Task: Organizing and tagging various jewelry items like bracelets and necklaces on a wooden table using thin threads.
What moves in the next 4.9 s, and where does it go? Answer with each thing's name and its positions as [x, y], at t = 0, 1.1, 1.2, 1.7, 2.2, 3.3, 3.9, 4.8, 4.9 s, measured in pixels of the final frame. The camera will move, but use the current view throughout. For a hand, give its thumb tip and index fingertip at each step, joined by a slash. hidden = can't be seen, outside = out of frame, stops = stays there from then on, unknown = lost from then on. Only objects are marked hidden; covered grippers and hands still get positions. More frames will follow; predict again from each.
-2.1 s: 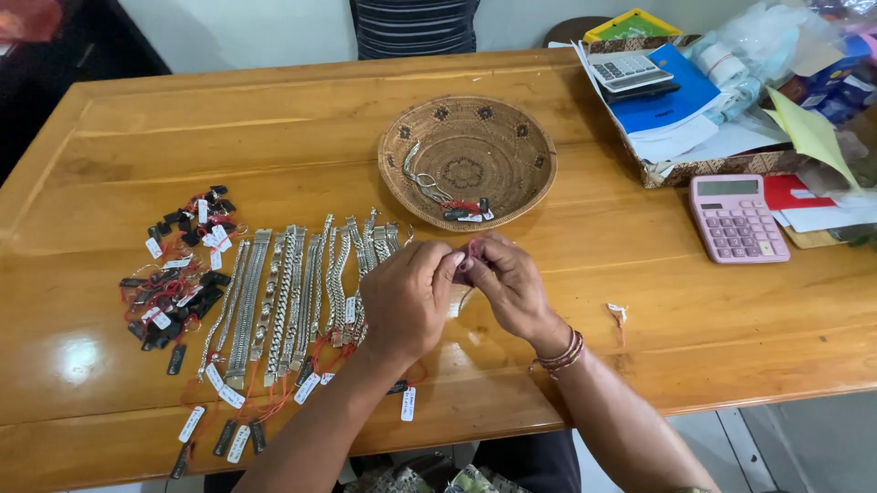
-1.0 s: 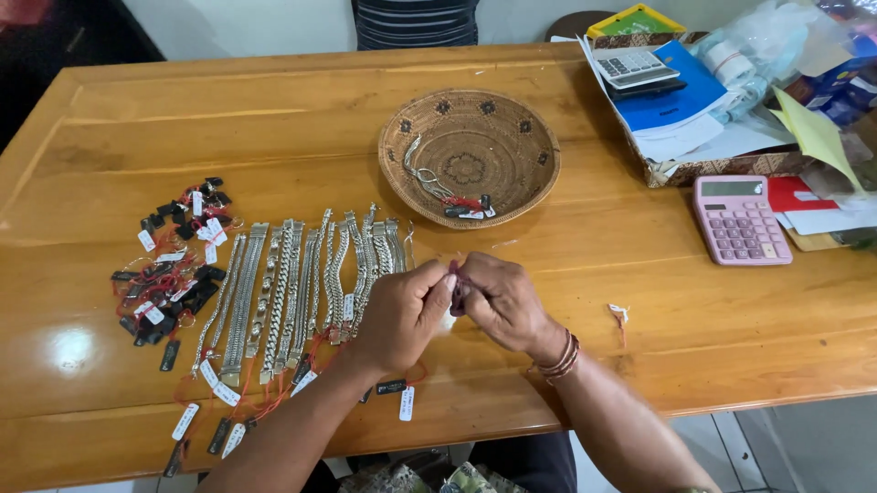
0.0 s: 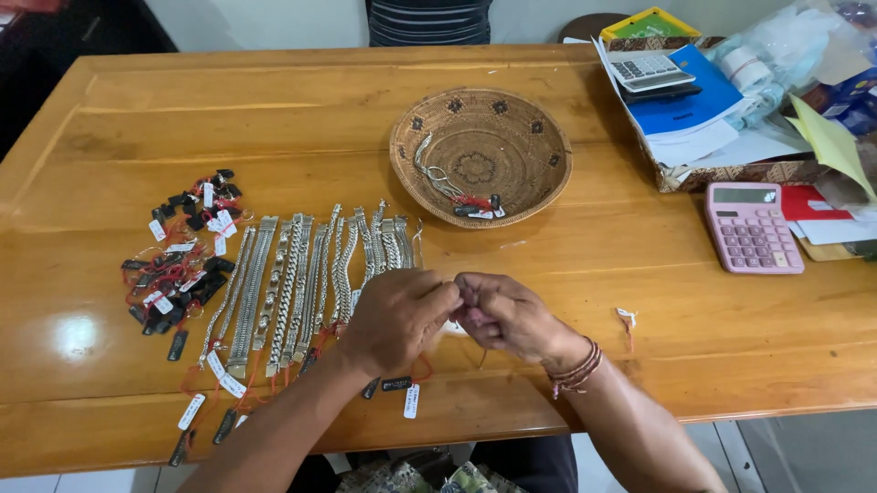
small maroon polishing cloth: [466, 310] [466, 342] [481, 357] [482, 365] [494, 383] [469, 409] [471, 373] [476, 366] [484, 368]
thin silver chain bracelet with tag: [460, 310] [456, 337] [461, 351] [463, 362] [456, 357] [463, 381] [454, 356] [475, 384] [479, 375]
left hand: [457, 299]/[450, 314] [455, 334]/[435, 355] [455, 349]/[439, 356] [466, 365]/[450, 361] [423, 351]/[414, 371] [459, 385]/[423, 401] [448, 356]/[433, 379] [470, 360]/[469, 389] [471, 362]/[465, 393]
right hand: [474, 308]/[472, 305] [463, 331]/[471, 345] [468, 342]/[478, 348] [476, 349]/[485, 358] [506, 370]/[499, 394] [471, 386]/[472, 414] [468, 408]/[462, 354] [500, 367]/[471, 383] [519, 374]/[476, 376]

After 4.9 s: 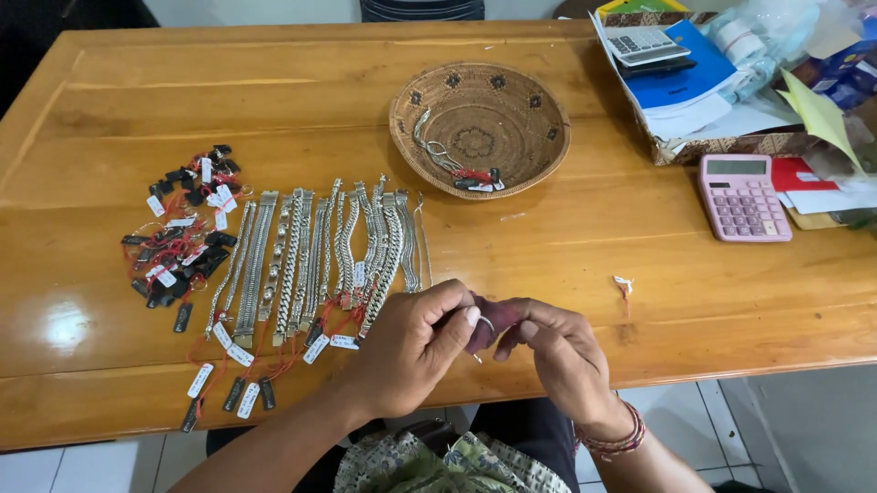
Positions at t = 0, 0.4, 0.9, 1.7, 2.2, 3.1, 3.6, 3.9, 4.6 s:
small maroon polishing cloth: [491, 320] [496, 302] [490, 290] [482, 290] [486, 303] [480, 302] [475, 285] [474, 261] [476, 288]
thin silver chain bracelet with tag: [486, 326] [491, 346] [488, 321] [491, 278] [492, 290] [480, 285] [467, 279] [465, 283] [464, 291]
left hand: [479, 312]/[473, 344] [485, 315]/[462, 342] [478, 281]/[475, 302] [483, 257]/[474, 292] [479, 272]/[478, 291] [475, 283]/[474, 298] [469, 280]/[468, 295] [467, 274]/[469, 305] [465, 279]/[464, 298]
right hand: [525, 324]/[483, 330] [498, 330]/[490, 327] [488, 296]/[484, 306] [488, 274]/[495, 291] [500, 283]/[504, 292] [486, 292]/[482, 305] [475, 280]/[478, 298] [470, 279]/[478, 292] [477, 281]/[478, 302]

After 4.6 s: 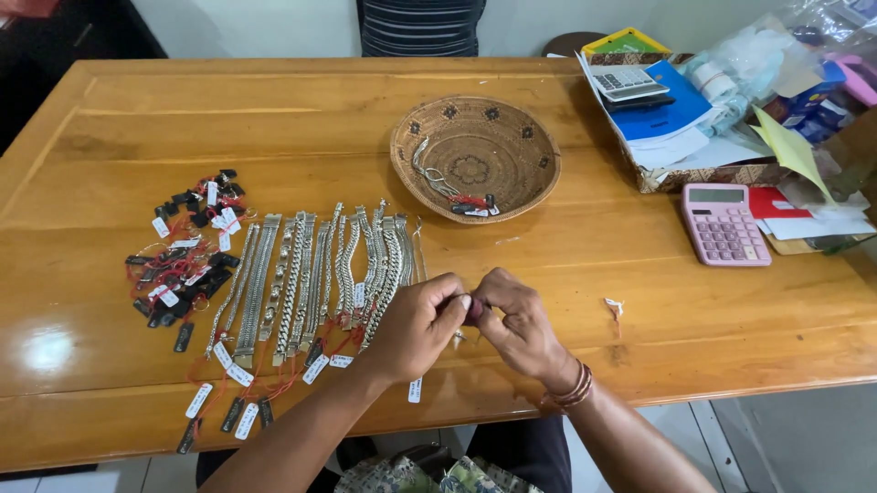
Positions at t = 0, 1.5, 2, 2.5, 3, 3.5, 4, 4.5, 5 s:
small maroon polishing cloth: [474, 310] [464, 296] [458, 290] [453, 290] [448, 283] [448, 299] [492, 303] [539, 240] [476, 281]
thin silver chain bracelet with tag: [463, 312] [470, 278] [462, 282] [450, 273] [456, 298] [443, 272] [463, 279] [493, 279] [470, 307]
left hand: [464, 300]/[463, 319] [461, 274]/[463, 281] [451, 277]/[448, 286] [437, 264]/[430, 281] [442, 269]/[439, 285] [422, 257]/[428, 276] [414, 262]/[418, 276] [454, 304]/[447, 314] [451, 321]/[448, 330]
right hand: [475, 302]/[476, 323] [480, 275]/[475, 287] [455, 280]/[453, 290] [466, 281]/[466, 291] [445, 281]/[445, 294] [466, 284]/[470, 299] [508, 295]/[507, 305] [565, 233]/[553, 241] [470, 307]/[480, 293]

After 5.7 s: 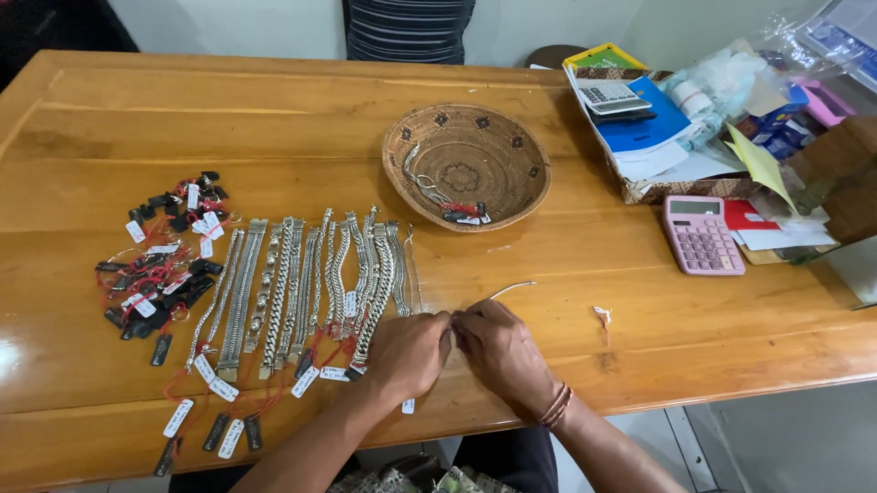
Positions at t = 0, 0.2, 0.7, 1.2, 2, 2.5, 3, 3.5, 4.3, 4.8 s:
small maroon polishing cloth: [456, 329] [479, 308] [470, 324] [457, 334] [448, 333] [465, 321] [505, 297] [530, 295] [471, 308] [451, 341]
thin silver chain bracelet with tag: [486, 300] [475, 314] [479, 309] [489, 302] [485, 302] [483, 308] [474, 316] [481, 317] [465, 320] [482, 308]
left hand: [454, 331]/[445, 338] [446, 334]/[443, 345] [447, 336]/[441, 345] [446, 338]/[443, 349] [444, 344]/[440, 353] [437, 347]/[434, 363] [434, 351]/[429, 362] [439, 344]/[421, 368] [439, 343]/[425, 374] [427, 360]/[427, 381]
right hand: [460, 328]/[455, 325] [485, 308]/[478, 302] [473, 329]/[469, 319] [455, 333]/[449, 334] [450, 336]/[445, 333] [468, 324]/[471, 338] [507, 298]/[501, 300] [532, 296]/[529, 294] [471, 303]/[465, 307] [450, 337]/[449, 345]

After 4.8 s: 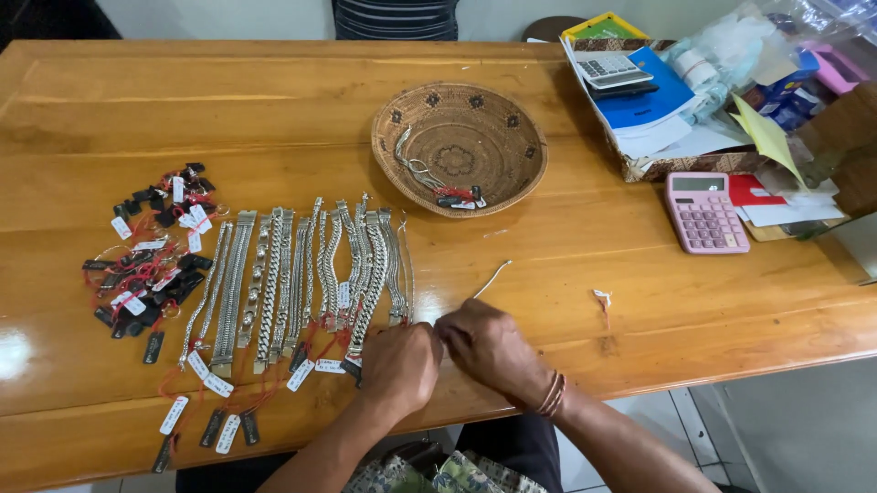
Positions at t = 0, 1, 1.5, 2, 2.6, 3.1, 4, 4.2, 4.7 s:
small maroon polishing cloth: [444, 330] [488, 281] [464, 301] [446, 328] [443, 329] [464, 310] [482, 293] [465, 305] [499, 280]
thin silver chain bracelet with tag: [476, 294] [463, 304] [454, 312] [483, 289] [481, 293] [452, 320] [459, 299] [465, 289] [476, 291]
left hand: [422, 349]/[422, 369] [430, 335]/[421, 360] [434, 336]/[423, 360] [439, 343]/[428, 361] [432, 341]/[422, 366] [429, 345]/[420, 367] [449, 294]/[436, 311] [463, 278]/[449, 291] [459, 299]/[474, 314]
right hand: [443, 325]/[442, 333] [489, 280]/[486, 285] [460, 299]/[456, 302] [449, 320]/[444, 331] [449, 324]/[440, 328] [466, 308]/[461, 321] [496, 283]/[471, 284] [467, 284]/[449, 300] [502, 260]/[493, 260]

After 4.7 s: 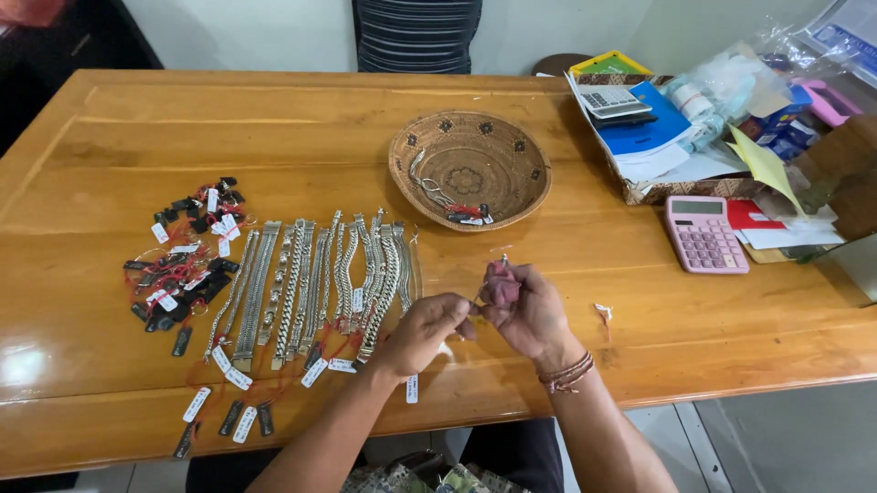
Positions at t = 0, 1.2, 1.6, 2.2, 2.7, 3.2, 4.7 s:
small maroon polishing cloth: [502, 288] [470, 305] [486, 280] [502, 255] [493, 282] [472, 235] [454, 261]
thin silver chain bracelet with tag: [480, 297] [450, 332] [457, 319] [476, 256] [470, 289] [459, 257] [448, 273]
left hand: [463, 303]/[478, 319] [427, 363]/[414, 377] [423, 347]/[411, 367] [475, 298]/[486, 294] [448, 280]/[437, 297] [461, 253]/[456, 261] [446, 252]/[440, 271]
right hand: [505, 270]/[497, 269] [465, 303]/[461, 305] [489, 276]/[486, 284] [495, 237]/[484, 253] [493, 277]/[493, 295] [463, 240]/[456, 226] [452, 263]/[451, 257]

